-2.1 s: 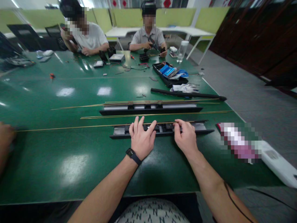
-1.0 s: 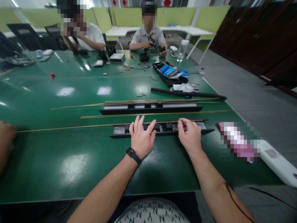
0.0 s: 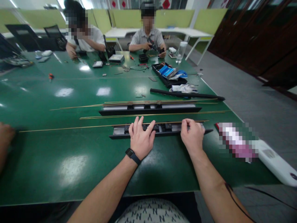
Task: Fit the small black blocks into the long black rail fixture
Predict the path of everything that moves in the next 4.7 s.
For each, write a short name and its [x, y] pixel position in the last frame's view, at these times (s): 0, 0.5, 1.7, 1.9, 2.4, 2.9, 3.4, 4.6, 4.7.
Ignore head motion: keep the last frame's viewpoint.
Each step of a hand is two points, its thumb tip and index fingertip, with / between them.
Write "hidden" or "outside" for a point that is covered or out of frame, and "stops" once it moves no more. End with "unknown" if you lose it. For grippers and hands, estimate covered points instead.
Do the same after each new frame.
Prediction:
long thin brass rod: [115, 125] [116, 125] [122, 125] [125, 125] [126, 125] [128, 124] [132, 124] [139, 124] [140, 123]

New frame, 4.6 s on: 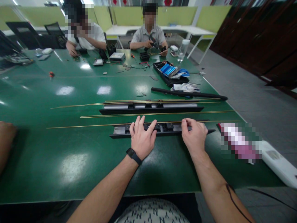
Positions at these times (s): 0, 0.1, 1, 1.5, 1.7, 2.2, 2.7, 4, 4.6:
long thin brass rod: [140, 123] [141, 123] [145, 123] [146, 123] [149, 123] [151, 123] [153, 123] [158, 122] [161, 122]

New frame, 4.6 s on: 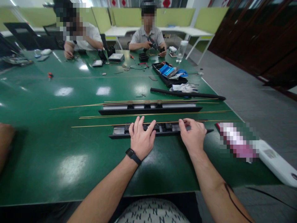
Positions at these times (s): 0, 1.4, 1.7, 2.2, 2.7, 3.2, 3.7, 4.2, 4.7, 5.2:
long thin brass rod: [160, 123] [167, 123] [168, 122] [170, 122] [172, 122] [175, 122] [176, 122] [177, 122] [179, 122] [181, 121]

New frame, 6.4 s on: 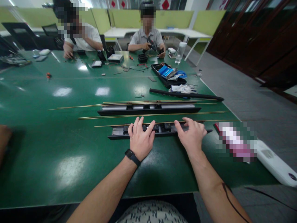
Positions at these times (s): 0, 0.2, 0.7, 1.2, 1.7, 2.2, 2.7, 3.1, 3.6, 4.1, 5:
long thin brass rod: [181, 122] [181, 122] [183, 122] [183, 122] [184, 122] [184, 122] [186, 122] [187, 122] [187, 122] stops
right hand: [177, 122]/[182, 120] [176, 122]/[180, 123] [178, 122]/[182, 120] [177, 122]/[180, 121] [175, 123]/[176, 123] [174, 122]/[177, 122] [177, 122]/[180, 123] [175, 122]/[177, 120] [175, 122]/[178, 124] stops

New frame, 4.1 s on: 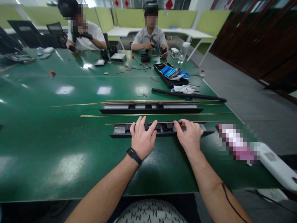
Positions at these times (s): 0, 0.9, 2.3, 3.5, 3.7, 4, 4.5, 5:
long thin brass rod: [191, 122] [192, 122] [194, 122] [197, 122] [198, 122] stops

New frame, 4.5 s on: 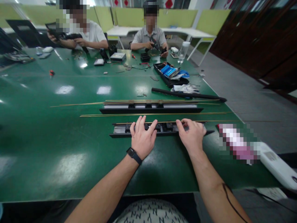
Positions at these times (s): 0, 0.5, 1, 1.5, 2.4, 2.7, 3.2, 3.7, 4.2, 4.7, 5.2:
long thin brass rod: [200, 121] [200, 121] [201, 122] [201, 121] [203, 121] [204, 121] [204, 122] [205, 122] [205, 121] [206, 122] [208, 122]

